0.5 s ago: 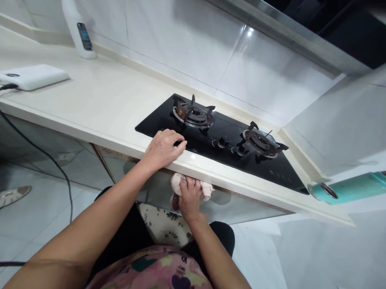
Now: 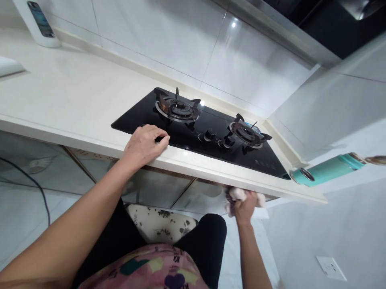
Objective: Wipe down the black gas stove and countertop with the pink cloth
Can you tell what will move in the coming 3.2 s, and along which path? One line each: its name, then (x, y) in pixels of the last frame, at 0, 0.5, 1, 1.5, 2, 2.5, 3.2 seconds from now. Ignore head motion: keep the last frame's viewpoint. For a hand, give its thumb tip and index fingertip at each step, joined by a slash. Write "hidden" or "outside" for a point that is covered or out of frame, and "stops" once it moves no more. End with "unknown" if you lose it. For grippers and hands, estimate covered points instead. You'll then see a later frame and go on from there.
pink cloth with purple band: (242, 198) (259, 199) (171, 186) (206, 200) (237, 175) (237, 161) (221, 158)
right hand: (240, 194)/(242, 192) (242, 194)/(247, 190) (165, 197)/(159, 190) (223, 190)/(224, 181) (244, 160)/(252, 154) (237, 145)/(238, 140) (233, 144)/(236, 136)

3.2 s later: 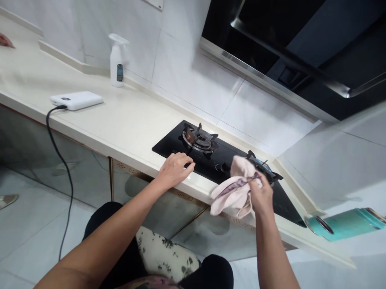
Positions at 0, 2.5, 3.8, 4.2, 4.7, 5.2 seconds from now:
pink cloth with purple band: (236, 189) (248, 196) (221, 152) (217, 155) (233, 146) (214, 153)
right hand: (249, 178)/(251, 170) (247, 191)/(250, 187) (216, 151)/(217, 153) (216, 156)/(218, 158) (234, 142)/(233, 142) (214, 156)/(217, 157)

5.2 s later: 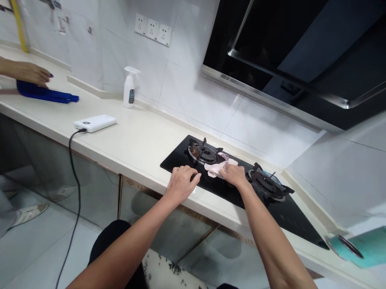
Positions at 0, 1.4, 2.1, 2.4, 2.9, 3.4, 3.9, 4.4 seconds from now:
pink cloth with purple band: (221, 167) (208, 177) (214, 187) (203, 186) (145, 150) (157, 176) (180, 163) (209, 190)
left hand: (199, 174)/(197, 176) (228, 177)/(221, 165) (232, 190)/(228, 183) (220, 186)/(214, 178) (161, 144)/(155, 143) (169, 165)/(165, 163) (196, 159)/(191, 156) (232, 195)/(224, 182)
right hand: (221, 169)/(224, 171) (238, 203)/(236, 198) (241, 198)/(236, 196) (238, 200)/(234, 196) stops

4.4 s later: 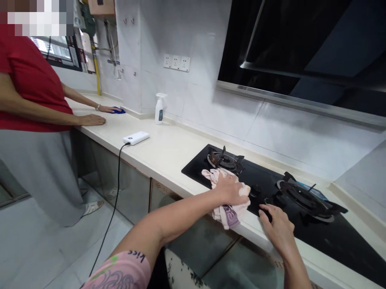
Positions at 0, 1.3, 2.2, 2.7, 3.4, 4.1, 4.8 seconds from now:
pink cloth with purple band: (228, 197) (172, 176) (229, 189) (235, 202) (260, 222) (256, 219) (355, 243)
left hand: (253, 203)/(245, 189) (182, 172)/(177, 169) (245, 183)/(244, 173) (255, 202)/(248, 194) (243, 192)/(248, 183) (205, 174)/(203, 172) (206, 176)/(203, 173)
right hand: (262, 211)/(259, 207) (277, 211)/(273, 209) (282, 208)/(274, 209) (284, 209)/(276, 210) (254, 215)/(259, 202) (256, 214)/(261, 214) (355, 229)/(353, 222)

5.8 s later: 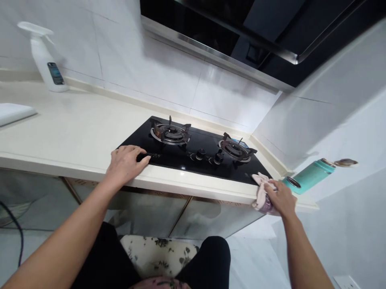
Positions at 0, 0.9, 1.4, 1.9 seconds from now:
pink cloth with purple band: (265, 195) (157, 180) (222, 192) (228, 191)
right hand: (264, 183)/(264, 182) (138, 179)/(146, 172) (218, 201)/(220, 185) (225, 197)/(224, 187)

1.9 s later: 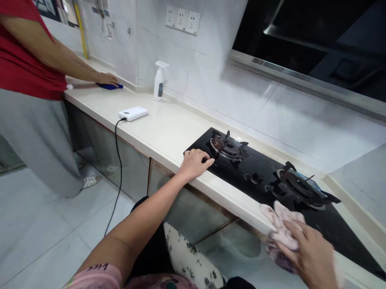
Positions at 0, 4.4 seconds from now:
pink cloth with purple band: (286, 231) (164, 127)
left hand: (214, 160)/(210, 162) (176, 125)/(170, 121)
right hand: (280, 236)/(281, 223) (246, 200)/(247, 190)

